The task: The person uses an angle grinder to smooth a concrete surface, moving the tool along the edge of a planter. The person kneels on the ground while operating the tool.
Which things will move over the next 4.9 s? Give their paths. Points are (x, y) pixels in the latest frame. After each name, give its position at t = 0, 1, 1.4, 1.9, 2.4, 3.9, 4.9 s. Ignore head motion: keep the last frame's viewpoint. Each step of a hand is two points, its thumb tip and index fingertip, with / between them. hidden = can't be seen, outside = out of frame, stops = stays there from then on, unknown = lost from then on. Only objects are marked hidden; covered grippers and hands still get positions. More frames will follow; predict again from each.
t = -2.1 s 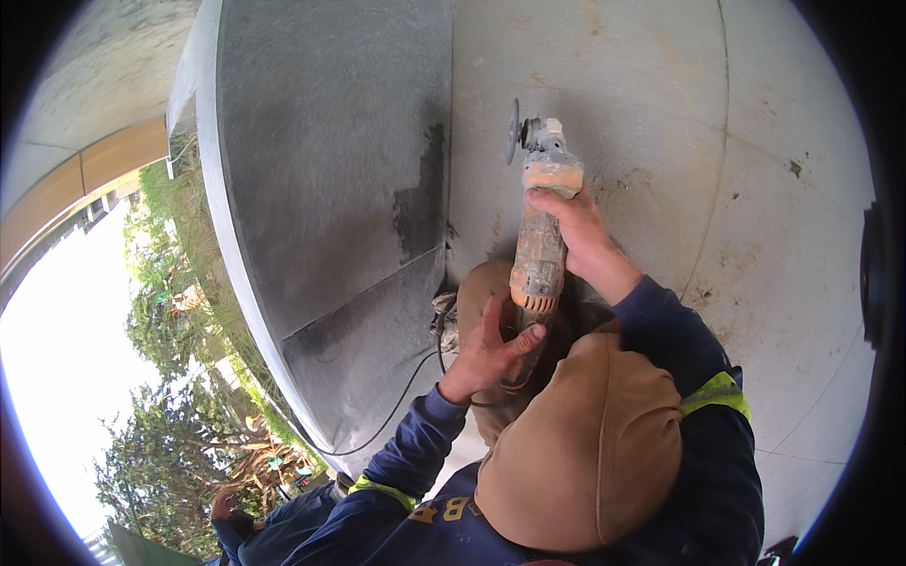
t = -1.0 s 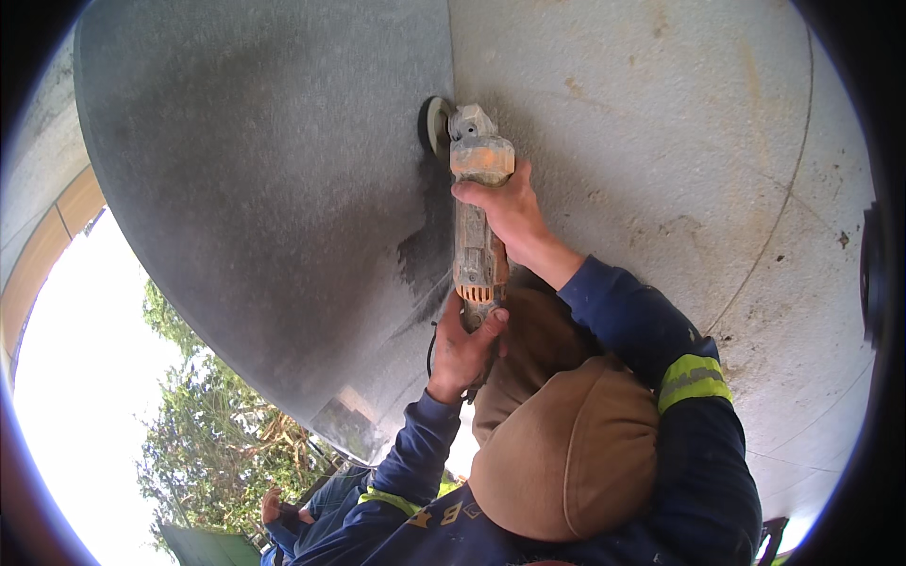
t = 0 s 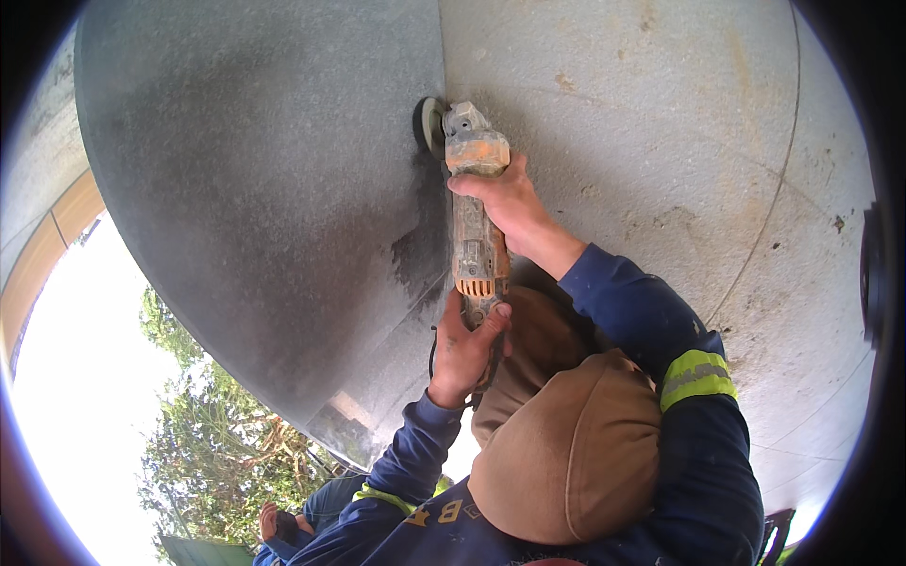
dusty orange angle grinder: (476, 216) (478, 214) (480, 219) (497, 282) (481, 275) (493, 263) (471, 261)
left hand: (508, 302)/(492, 293) (508, 302)/(492, 291) (512, 308)/(495, 299) (527, 371)/(505, 345) (507, 358)/(485, 327) (510, 349)/(470, 323) (492, 346)/(454, 322)
right hand: (453, 177)/(490, 164) (452, 177)/(489, 163) (455, 180)/(488, 164) (476, 250)/(503, 228) (462, 240)/(496, 214) (471, 219)/(508, 191) (451, 215)/(484, 183)

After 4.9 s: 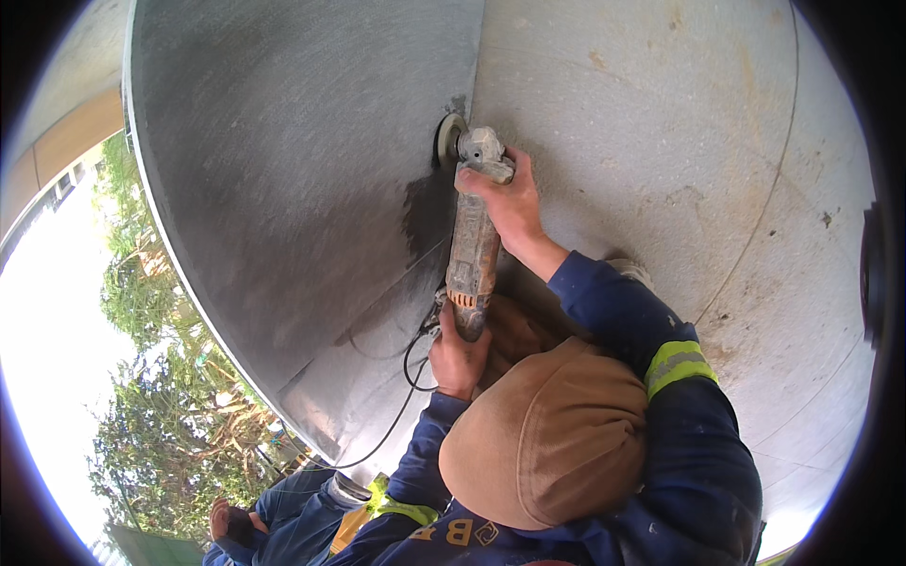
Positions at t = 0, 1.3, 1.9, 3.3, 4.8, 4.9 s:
left hand: (484, 327)/(445, 298) (485, 342)/(446, 314) stops
right hand: (464, 172)/(496, 151) (465, 174)/(492, 162) (465, 174)/(493, 165) (470, 161)/(495, 155) stops

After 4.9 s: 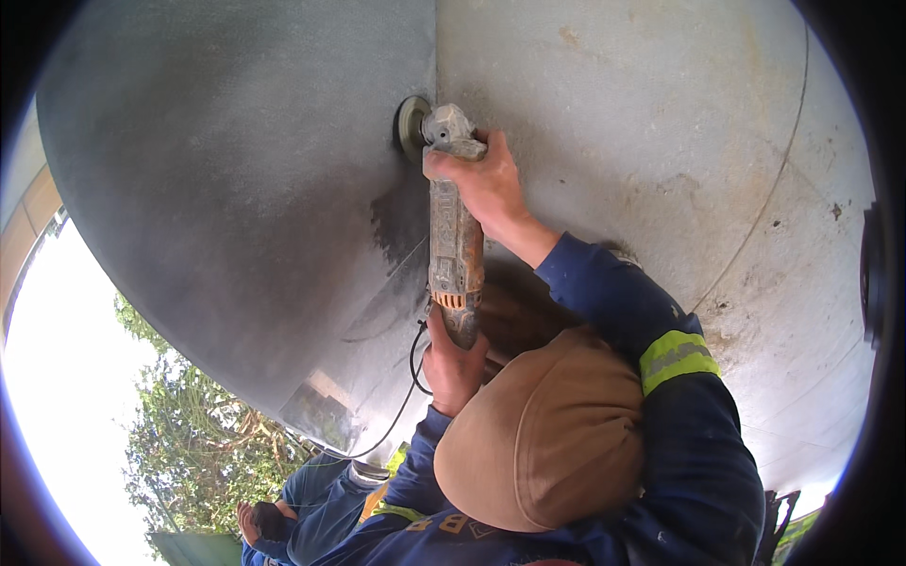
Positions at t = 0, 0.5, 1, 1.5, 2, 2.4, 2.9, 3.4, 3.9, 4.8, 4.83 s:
dusty orange angle grinder: (454, 221) (457, 205) (453, 202) (452, 215) (454, 209) (454, 214) (448, 216) (454, 215) (451, 213) (452, 230) (451, 236)
right hand: (435, 151)/(469, 137) (441, 135)/(473, 124) (438, 135)/(470, 124) (437, 145)/(471, 134) (436, 143)/(469, 131) (435, 152)/(469, 141) (429, 157)/(467, 139) (432, 152)/(473, 136) (429, 151)/(468, 131) (430, 175)/(469, 154) (428, 183)/(466, 162)

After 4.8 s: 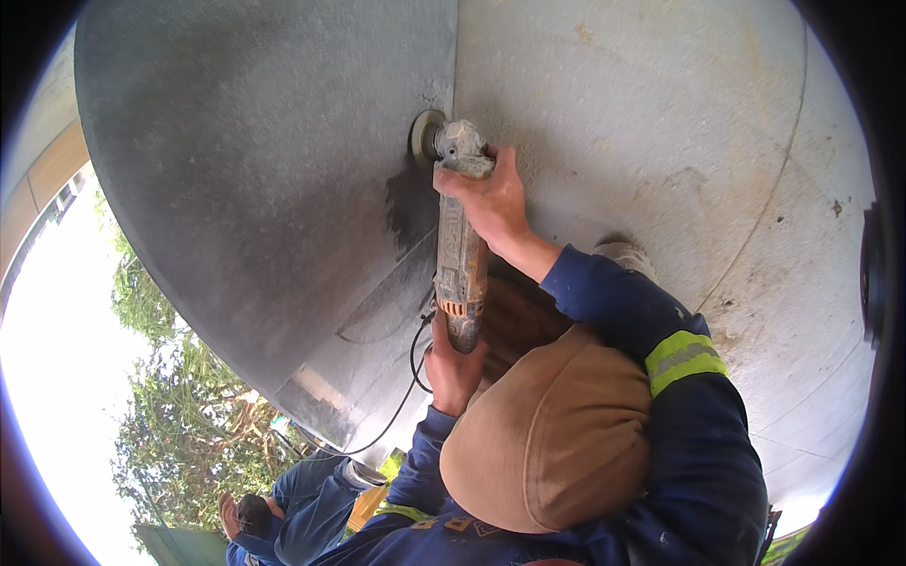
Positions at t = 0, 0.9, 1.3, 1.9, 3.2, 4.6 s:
dusty orange angle grinder: (462, 231) (461, 217) (455, 219) (454, 212) (475, 229) (489, 203)
left hand: (477, 337)/(439, 302) (475, 326)/(434, 292) (473, 332)/(428, 300) (468, 327)/(426, 294) (485, 340)/(444, 306) (502, 322)/(457, 274)
right hand: (442, 175)/(478, 158) (449, 167)/(477, 147) (443, 172)/(472, 149) (448, 159)/(472, 140) (464, 185)/(494, 164) (489, 144)/(479, 140)

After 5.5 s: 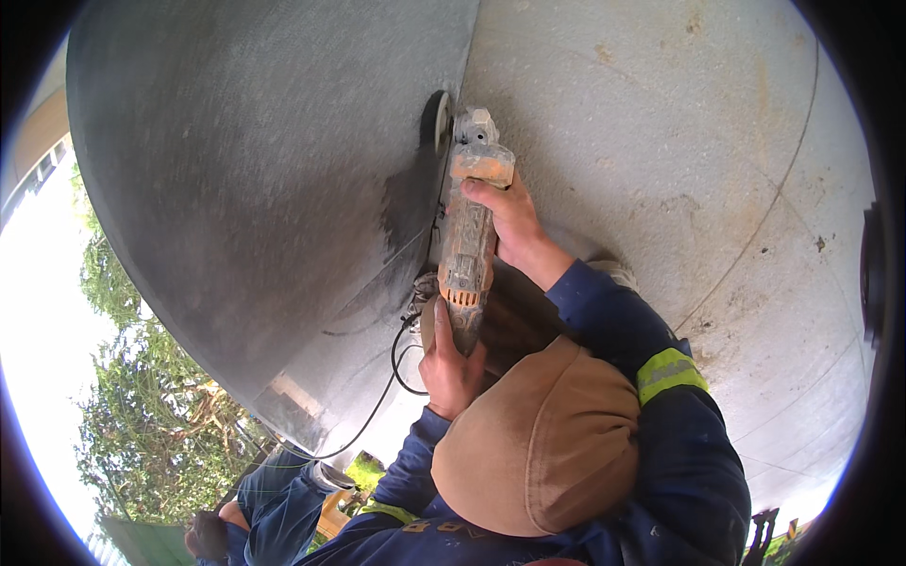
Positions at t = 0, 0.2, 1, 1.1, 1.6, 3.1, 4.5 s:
dusty orange angle grinder: (470, 224) (464, 226) (462, 219) (453, 227) (454, 228) (455, 232) (453, 237)
right hand: (464, 186)/(472, 168) (457, 191)/(468, 171) (450, 183)/(473, 166) (443, 192)/(468, 170) (444, 190)/(467, 169) (443, 199)/(468, 181) (437, 203)/(471, 185)

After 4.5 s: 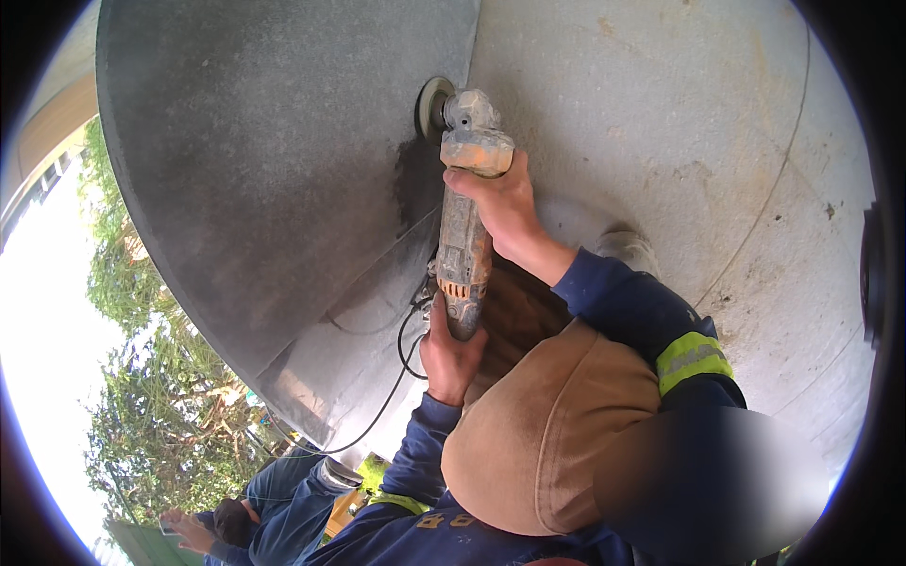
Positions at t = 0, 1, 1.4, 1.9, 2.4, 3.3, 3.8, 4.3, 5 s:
dusty orange angle grinder: (466, 211) (467, 204) (483, 190) (486, 171) (484, 171) (487, 175) (490, 180) (505, 242) (474, 217)
left hand: (480, 325)/(438, 290) (479, 323)/(435, 286) (493, 310)/(449, 270) (497, 296)/(452, 257) (496, 295)/(449, 256) (502, 298)/(455, 259) (502, 307)/(453, 270) (512, 353)/(463, 321) (486, 330)/(445, 303)
right hand: (450, 173)/(483, 158) (450, 159)/(489, 146) (467, 141)/(500, 129) (474, 123)/(496, 116) (470, 119)/(497, 116) (473, 121)/(497, 119) (475, 134)/(500, 127) (502, 189)/(522, 171) (472, 156)/(492, 150)

